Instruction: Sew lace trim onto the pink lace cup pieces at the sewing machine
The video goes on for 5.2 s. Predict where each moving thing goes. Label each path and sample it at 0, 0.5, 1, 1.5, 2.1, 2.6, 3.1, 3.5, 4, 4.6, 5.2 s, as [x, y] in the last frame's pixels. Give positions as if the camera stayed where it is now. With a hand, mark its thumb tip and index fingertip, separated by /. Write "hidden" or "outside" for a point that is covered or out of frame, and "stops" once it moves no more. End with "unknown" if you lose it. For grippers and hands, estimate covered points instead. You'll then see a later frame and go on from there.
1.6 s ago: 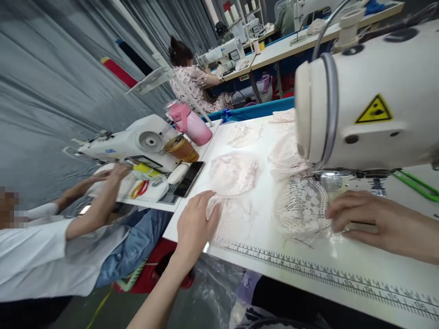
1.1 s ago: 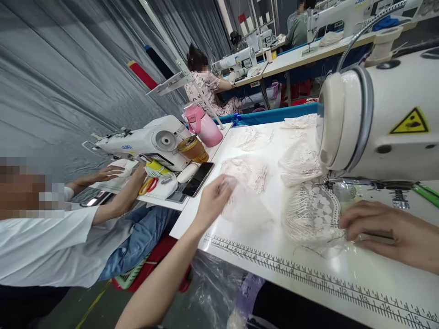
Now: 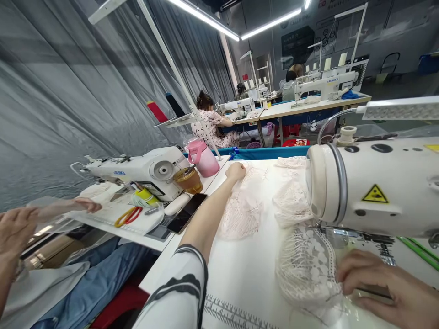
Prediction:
pink lace cup piece: [309, 267] [308, 268] [309, 270] [316, 256] [324, 248] [326, 249] [319, 245] [319, 242] [321, 240] [314, 235] [307, 231]
small metal thread snips: [374, 294] [374, 296] [375, 295] [373, 289] [369, 281] [375, 287] hidden hidden hidden hidden hidden
left hand: [248, 164]/[244, 161] [263, 169]/[260, 167] [265, 179]/[266, 176] [308, 292]/[319, 287] [340, 275]/[331, 265] [332, 267]/[328, 270] [322, 261]/[326, 266] [314, 267]/[327, 262] [321, 267]/[332, 260] [320, 267]/[331, 261] [303, 253]/[317, 251]
right hand: [353, 308]/[348, 305] [354, 309]/[349, 305] [368, 318]/[350, 305] [347, 285]/[339, 288] [347, 278]/[339, 270] [353, 279]/[350, 284] [343, 273]/[334, 270] [344, 271]/[334, 265] [347, 265]/[339, 260] [344, 266]/[333, 261] [333, 260]/[321, 258]

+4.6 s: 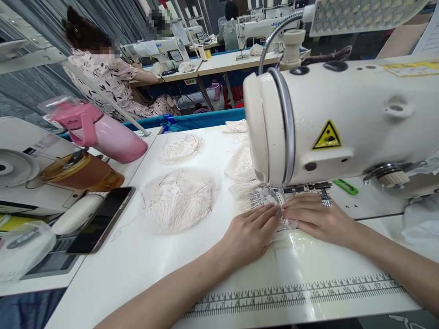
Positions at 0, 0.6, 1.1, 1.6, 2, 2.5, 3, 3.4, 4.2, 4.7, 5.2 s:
pink lace cup piece: [266, 200] [260, 198] [261, 197] [263, 196] [261, 195] [261, 196] [256, 195] [255, 193] [257, 191] [257, 192] [252, 192]
left hand: [273, 229]/[282, 219] [258, 221]/[271, 214] [263, 220]/[274, 205] [269, 220]/[279, 201] [270, 216]/[278, 197] [267, 216]/[274, 210] [267, 216]/[275, 202] [268, 217]/[275, 202] [274, 214]/[278, 199] [277, 215]/[282, 199] [271, 218]/[279, 205]
right hand: [293, 219]/[284, 219] [284, 218]/[274, 219] [288, 210]/[277, 212] [294, 203]/[283, 202] [296, 205]/[281, 203] [293, 206]/[278, 205] [287, 209]/[276, 212] [286, 210]/[277, 211] [299, 202]/[284, 204] [302, 196]/[283, 203] [295, 201]/[281, 201]

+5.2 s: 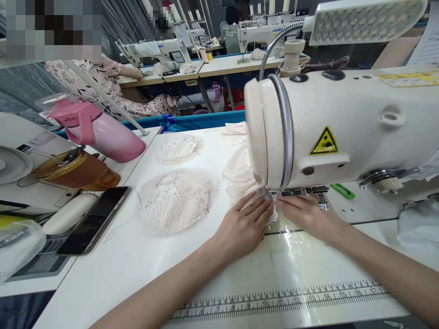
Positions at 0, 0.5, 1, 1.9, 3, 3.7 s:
left hand: [268, 221]/[276, 208] [265, 218]/[273, 206] [266, 215]/[272, 203] [270, 214]/[275, 200] [268, 215]/[272, 200] [269, 214]/[272, 198]
right hand: [293, 204]/[279, 204] [283, 213]/[273, 214] [285, 212]/[274, 211] [294, 199]/[280, 202] [279, 213]/[274, 201] [282, 209]/[276, 199]

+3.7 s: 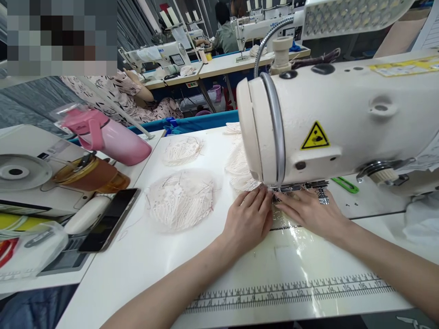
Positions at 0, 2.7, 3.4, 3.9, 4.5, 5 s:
pink lace cup piece: [182, 199] [286, 258] [282, 250] [278, 234] [274, 229] [275, 226]
left hand: [271, 210]/[273, 195] [287, 234]/[293, 215] [276, 230]/[286, 212] [281, 222]/[282, 200] [278, 217]/[280, 198] [279, 217]/[280, 196]

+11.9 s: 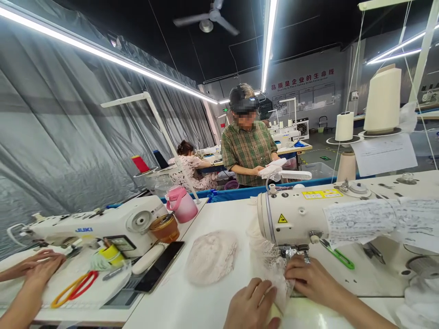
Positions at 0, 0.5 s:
left hand: [280, 316]/[275, 291] [271, 301]/[275, 290]

